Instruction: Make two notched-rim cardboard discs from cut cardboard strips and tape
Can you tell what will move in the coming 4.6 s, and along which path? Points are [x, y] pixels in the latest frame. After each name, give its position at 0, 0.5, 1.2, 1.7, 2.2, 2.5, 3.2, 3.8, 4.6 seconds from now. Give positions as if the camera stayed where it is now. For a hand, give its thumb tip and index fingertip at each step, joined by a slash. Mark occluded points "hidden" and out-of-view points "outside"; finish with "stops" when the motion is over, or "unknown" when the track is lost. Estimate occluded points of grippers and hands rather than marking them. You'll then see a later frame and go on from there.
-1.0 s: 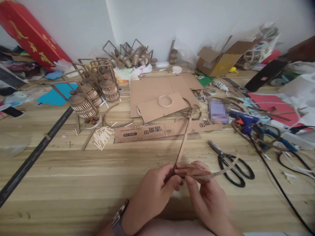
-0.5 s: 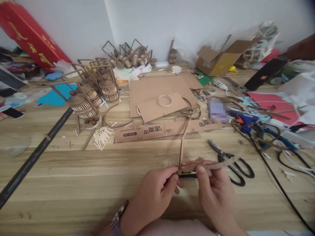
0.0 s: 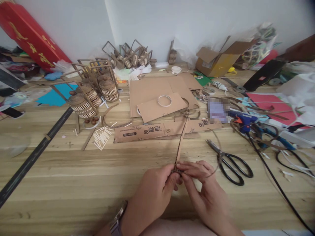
corrugated cardboard strip: [178, 149] [180, 152] [179, 156] [177, 157] [176, 160] [178, 163] [178, 164] [176, 166] [176, 167]
thin brown paper liner strip: [218, 164] [222, 165] [224, 163] [219, 172] [213, 165] [230, 151] [229, 153] [210, 154] [204, 157]
left hand: [178, 173]/[183, 179] [178, 173]/[183, 179] [180, 174]/[184, 181] [178, 173]/[182, 180] [177, 171]/[181, 181] [178, 174]/[184, 185] [178, 173]/[183, 185] [176, 173]/[179, 185] [180, 174]/[183, 177]
right hand: [185, 174]/[181, 175] [185, 177]/[184, 175] [190, 170]/[184, 169] [185, 171]/[182, 171] [182, 174]/[181, 175] [191, 168]/[186, 168] [191, 168]/[186, 167] [184, 172]/[181, 173] [185, 175]/[181, 176]

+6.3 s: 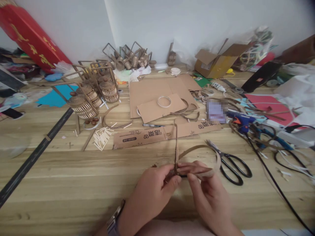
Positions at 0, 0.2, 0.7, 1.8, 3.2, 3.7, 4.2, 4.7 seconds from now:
corrugated cardboard strip: [176, 172] [175, 170] [177, 172] [176, 172] [175, 173] [177, 175] [181, 176] [120, 199]
thin brown paper liner strip: [216, 151] [203, 160] [213, 148] [207, 155] [202, 157] [220, 153] [221, 150] [207, 152]
left hand: [178, 176]/[182, 181] [176, 173]/[180, 181] [178, 176]/[184, 184] [177, 172]/[179, 183] [178, 173]/[179, 184] [182, 177]/[182, 185] [182, 179]/[187, 193] [178, 175]/[181, 186]
right hand: [188, 172]/[183, 171] [182, 175]/[181, 175] [191, 171]/[187, 169] [186, 175]/[181, 175] [183, 178]/[182, 178] [190, 176]/[186, 177] [197, 172]/[192, 168] [187, 176]/[183, 177]

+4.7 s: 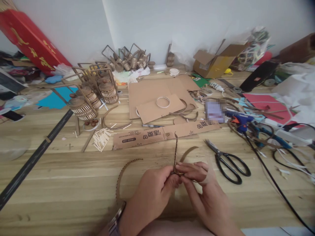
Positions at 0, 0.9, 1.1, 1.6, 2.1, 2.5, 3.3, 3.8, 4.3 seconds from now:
corrugated cardboard strip: [119, 199] [115, 199] [114, 201] [112, 202] [110, 203] stops
thin brown paper liner strip: [204, 151] [219, 148] [217, 154] [219, 147] [217, 143] [210, 142] [205, 139] [208, 135] [203, 137]
left hand: [176, 175]/[179, 185] [181, 178]/[186, 190] [181, 177]/[183, 182] [181, 178]/[187, 187] [181, 177]/[184, 189] [183, 176]/[184, 188] [179, 174]/[181, 186] [181, 178]/[186, 179] [182, 182]/[187, 184]
right hand: [185, 175]/[181, 176] [197, 171]/[189, 166] [188, 179]/[182, 177] [197, 171]/[187, 170] [191, 171]/[184, 171] [189, 178]/[184, 176] [186, 176]/[184, 179] [193, 173]/[190, 174] [187, 175]/[184, 179]

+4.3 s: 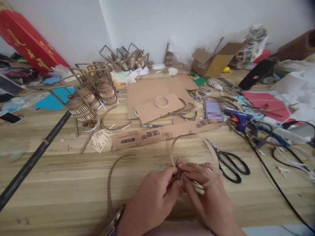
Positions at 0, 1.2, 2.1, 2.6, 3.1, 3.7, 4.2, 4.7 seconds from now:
corrugated cardboard strip: [110, 207] [110, 203] [98, 189] hidden hidden [118, 190] [176, 187] [179, 169]
thin brown paper liner strip: [202, 137] [242, 152] [242, 152] [248, 150] [256, 143] [234, 139] stops
yellow and black utility knife: [183, 171] [183, 171] [180, 171] [181, 171] [181, 171] [210, 144] [204, 139] [204, 139]
black-handled scissors: [227, 161] [227, 161] [227, 161] [227, 161] [227, 161] [231, 159] [230, 151] [230, 151]
left hand: [181, 182]/[186, 184] [181, 180]/[186, 185] [134, 189]/[139, 196] unknown
right hand: [185, 176]/[183, 179] [179, 173]/[181, 178] [177, 174]/[172, 174] [215, 163]/[211, 165] [260, 151]/[255, 146] [213, 155]/[211, 145] [218, 184]/[217, 187] [232, 171]/[228, 172]

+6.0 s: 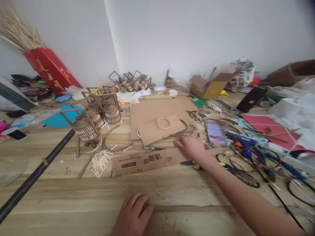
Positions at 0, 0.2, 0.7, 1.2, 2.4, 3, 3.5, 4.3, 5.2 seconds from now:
white tape roll: [163, 123] [163, 123] [159, 137] [162, 191] [177, 200] [182, 228] [164, 234] [162, 234] outside
left hand: [148, 212]/[151, 206] [149, 211]/[153, 207] [149, 212]/[156, 206] [157, 203]/[159, 204] [151, 217]/[158, 219] [133, 214]/[139, 211] [130, 215]/[137, 201] [128, 215]/[137, 205] [129, 220]/[135, 219]
right hand: [177, 141]/[181, 143] [168, 135]/[168, 129] [162, 146]/[162, 148] [181, 208]/[168, 201] [178, 201]/[176, 205] [164, 209]/[167, 216] [148, 209]/[148, 216] [146, 208]/[147, 216] [144, 210]/[146, 212]

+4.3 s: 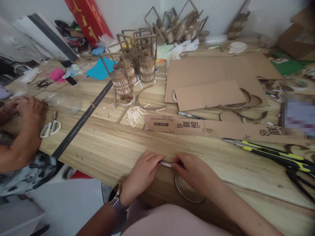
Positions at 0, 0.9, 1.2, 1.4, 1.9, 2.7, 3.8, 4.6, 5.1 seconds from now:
white tape roll: [190, 186] [188, 188] [188, 188] [189, 186] [189, 187] [188, 187] [229, 196] [231, 203] [231, 203]
left hand: [159, 161]/[167, 158] [161, 165]/[164, 166] [161, 163]/[165, 165] [160, 161]/[164, 163] [161, 162]/[165, 165] [164, 169]/[165, 165] [165, 167]/[170, 170] [166, 170]/[171, 168] [168, 169]/[170, 168]
right hand: [175, 163]/[175, 168] [175, 164]/[175, 166] [175, 163]/[175, 166] [175, 161]/[175, 166] [175, 162]/[175, 166] [175, 161]/[175, 167] [208, 175]/[206, 181] [209, 176]/[210, 182] [209, 177]/[210, 182]

